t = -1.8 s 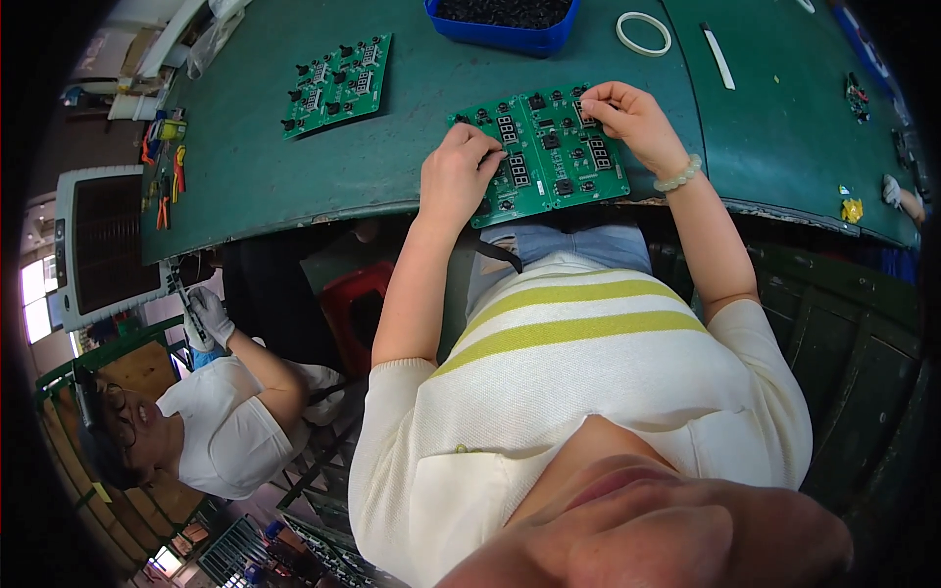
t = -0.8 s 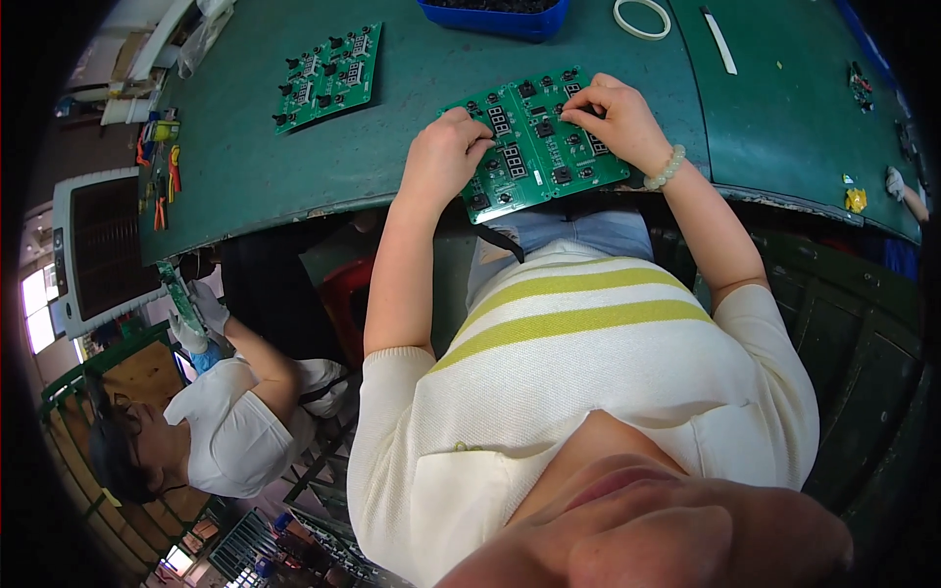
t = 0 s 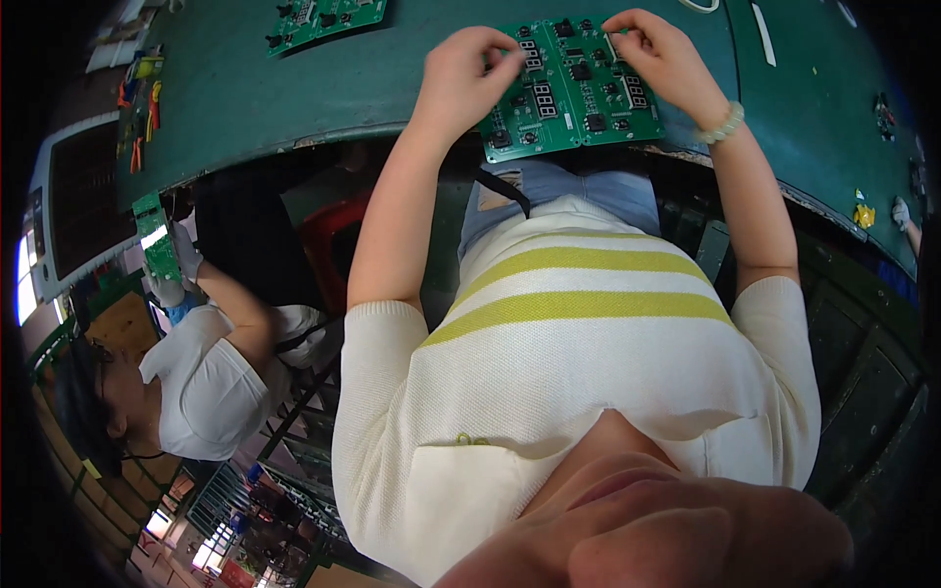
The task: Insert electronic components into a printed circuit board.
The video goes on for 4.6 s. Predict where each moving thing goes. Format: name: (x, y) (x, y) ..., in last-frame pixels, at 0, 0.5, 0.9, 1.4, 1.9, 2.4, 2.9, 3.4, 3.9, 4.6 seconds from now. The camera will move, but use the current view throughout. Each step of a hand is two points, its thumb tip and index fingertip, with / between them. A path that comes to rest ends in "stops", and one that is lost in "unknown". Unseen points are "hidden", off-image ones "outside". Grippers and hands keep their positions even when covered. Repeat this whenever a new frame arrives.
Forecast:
green circuit board with digit displays: (565, 87) (565, 88) (560, 84) (562, 84) (559, 86) (563, 85) (564, 84) (565, 82) (575, 60) (587, 62)
left hand: (516, 63)/(513, 58) (458, 43)/(464, 35) (469, 72)/(470, 65) (503, 109)/(506, 97) (506, 116)/(507, 105) (516, 115)/(518, 102) (512, 120)/(510, 113) (528, 161)/(522, 118) (483, 92)/(496, 74) (548, 66)/(546, 58)
right hand: (623, 48)/(616, 43) (651, 53)/(638, 53) (624, 97)/(620, 83) (639, 97)/(636, 83) (622, 106)/(621, 96) (650, 72)/(632, 59) (659, 89)/(648, 84) (632, 102)/(633, 91) (637, 88)/(642, 85) (677, 81)/(667, 59)

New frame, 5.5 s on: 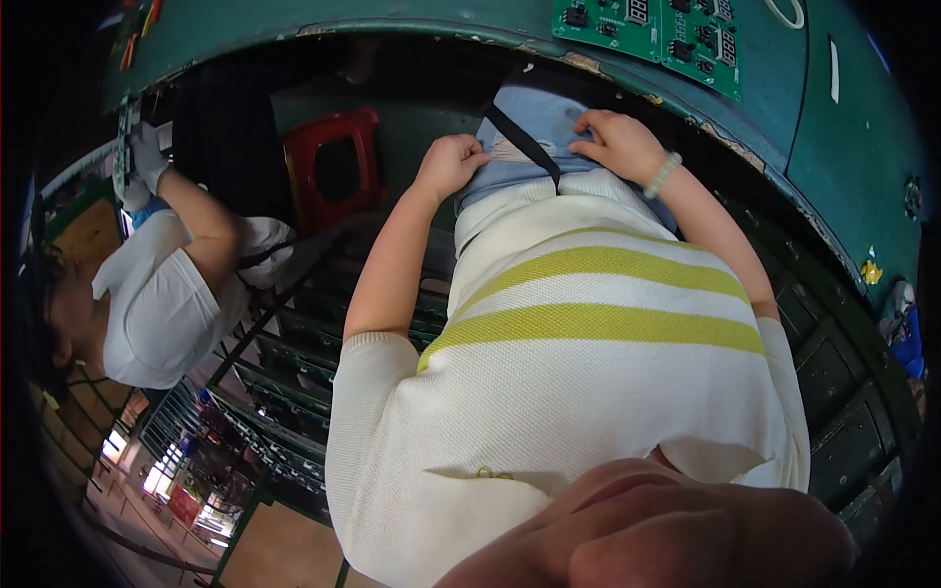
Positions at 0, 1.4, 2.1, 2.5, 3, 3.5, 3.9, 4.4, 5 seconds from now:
green circuit board with digit displays: (654, 21) (654, 21) (654, 21) (654, 21) outside outside outside outside outside
left hand: (489, 162)/(480, 158) (487, 90)/(481, 86) (445, 91)/(448, 81) (551, 43)/(554, 32) (604, 50)/(608, 41) (596, 51)/(613, 37) (600, 56)/(601, 43) stops
right hand: (584, 145)/(594, 138) (562, 87)/(564, 70) (624, 151)/(616, 145) (694, 99)/(676, 98) (737, 92)/(730, 75) (708, 88)/(715, 87) (700, 90)/(709, 91) (704, 87)/(713, 88) (693, 89)/(702, 92)

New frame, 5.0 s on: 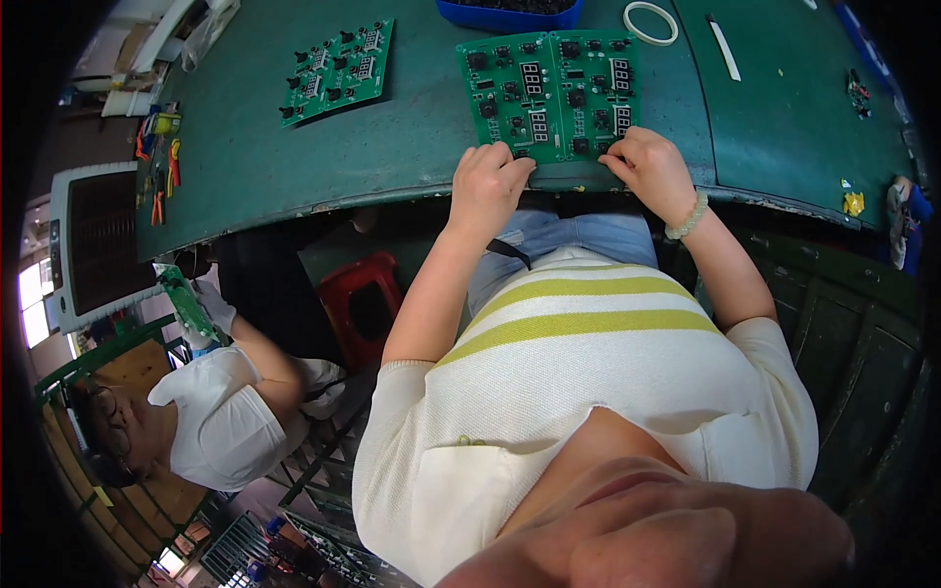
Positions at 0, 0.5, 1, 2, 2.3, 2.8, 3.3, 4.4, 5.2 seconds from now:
left hand: (529, 174)/(531, 166) (530, 180)/(529, 174) (547, 171)/(546, 153) (533, 162)/(528, 157) (495, 131)/(491, 122) (519, 135)/(520, 128) (515, 135)/(519, 130) (488, 99)/(483, 107) (482, 94)/(480, 104)
right hand: (611, 161)/(619, 159) (612, 169)/(623, 164) (600, 147)/(583, 131) (569, 151)/(547, 156) (606, 101)/(596, 99) (605, 88)/(598, 79) (588, 95)/(588, 89) outside outside

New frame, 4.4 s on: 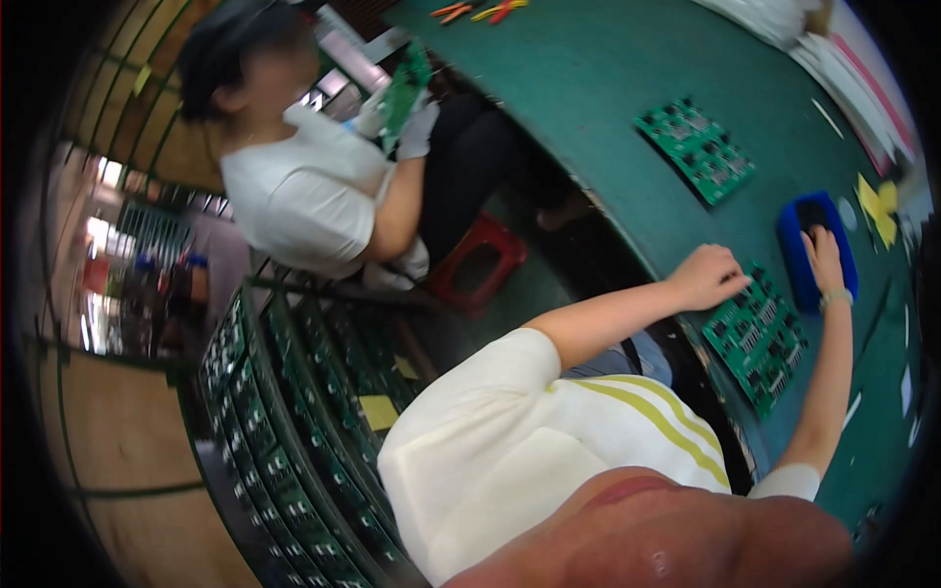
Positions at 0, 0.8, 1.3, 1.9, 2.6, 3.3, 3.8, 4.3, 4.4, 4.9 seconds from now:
green circuit board with digit displays: (756, 337) (756, 337) (756, 337) (756, 337) (756, 337) (756, 337) (752, 335) (753, 335) (755, 336) (775, 349)
handful of small black components: hidden (839, 250) (841, 256) hidden hidden (778, 394) hidden hidden hidden (798, 361)
left hand: (747, 286)/(737, 283) (746, 278)/(735, 278) (746, 277)/(740, 275) (736, 379)/(739, 362) (713, 373)/(723, 369) (765, 304)/(768, 300) (759, 321)/(758, 317) (757, 323)/(757, 319) (758, 323)/(757, 319) (788, 317)/(791, 309)
right hand: (807, 237)/(814, 231) (853, 225)/(845, 243) (848, 239)/(844, 228) (736, 344)/(731, 332) (728, 373)/(714, 370) (793, 369)/(787, 359) (797, 325)/(798, 326) (790, 331)/(790, 331) (793, 330)/(794, 331) (809, 342)/(800, 326)

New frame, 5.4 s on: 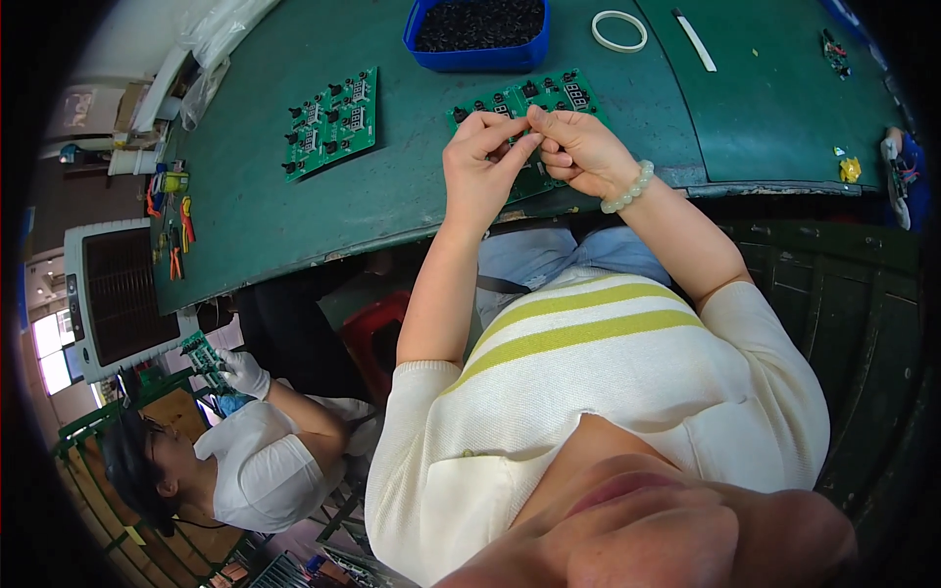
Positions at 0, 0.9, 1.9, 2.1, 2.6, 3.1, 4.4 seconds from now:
left hand: (537, 142)/(531, 124) (507, 96)/(505, 89) (513, 114)/(510, 113) (511, 113)/(509, 112) (516, 114)/(508, 113) (533, 111)/(524, 104) (507, 95)/(505, 88)
right hand: (536, 109)/(545, 136) (557, 73)/(552, 71) (546, 91)/(550, 87) (549, 93)/(550, 88) (552, 92)/(551, 89) (540, 92)/(524, 104) (580, 100)/(565, 110)

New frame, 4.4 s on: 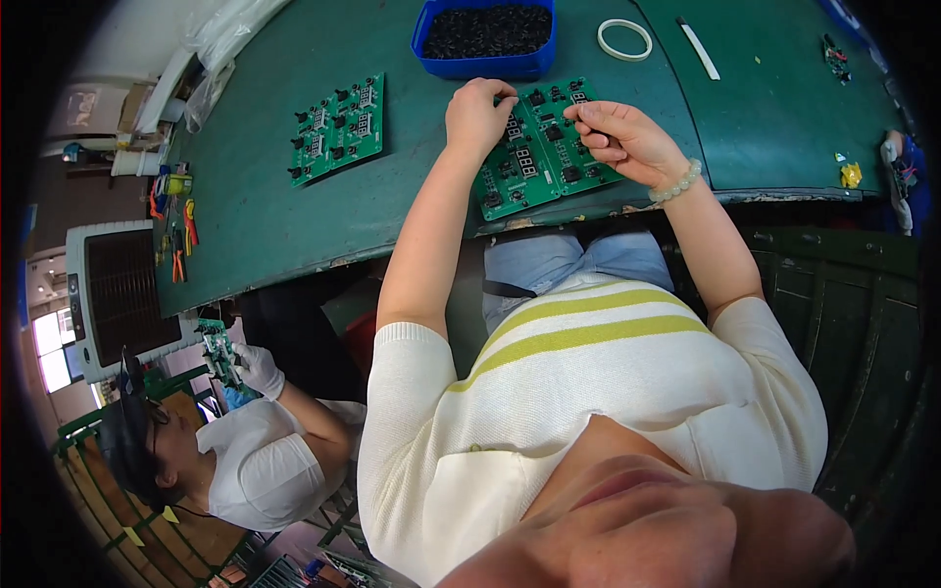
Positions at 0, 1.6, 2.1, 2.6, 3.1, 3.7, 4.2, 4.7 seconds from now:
green circuit board with digit displays: (540, 146) (540, 157) (540, 155) (542, 154) (534, 151) (408, 107) (357, 25) (367, 34)
handful of small black components: (604, 138) hidden hidden hidden hidden (635, 66) (626, 71) (622, 72)
left hand: (514, 103)/(512, 96) (502, 107)/(509, 101) (459, 129)/(463, 129) (455, 141)/(457, 139) (528, 214)/(509, 164) (424, 176)/(381, 159) (368, 48)/(328, 45) (369, 117)/(330, 109)
right hand: (587, 110)/(572, 119) (527, 126)/(536, 120) (536, 128)/(536, 125) (556, 66)/(554, 74) (628, 39)/(616, 37) (633, 49)/(610, 40) (621, 55)/(604, 49) (616, 52)/(601, 46)

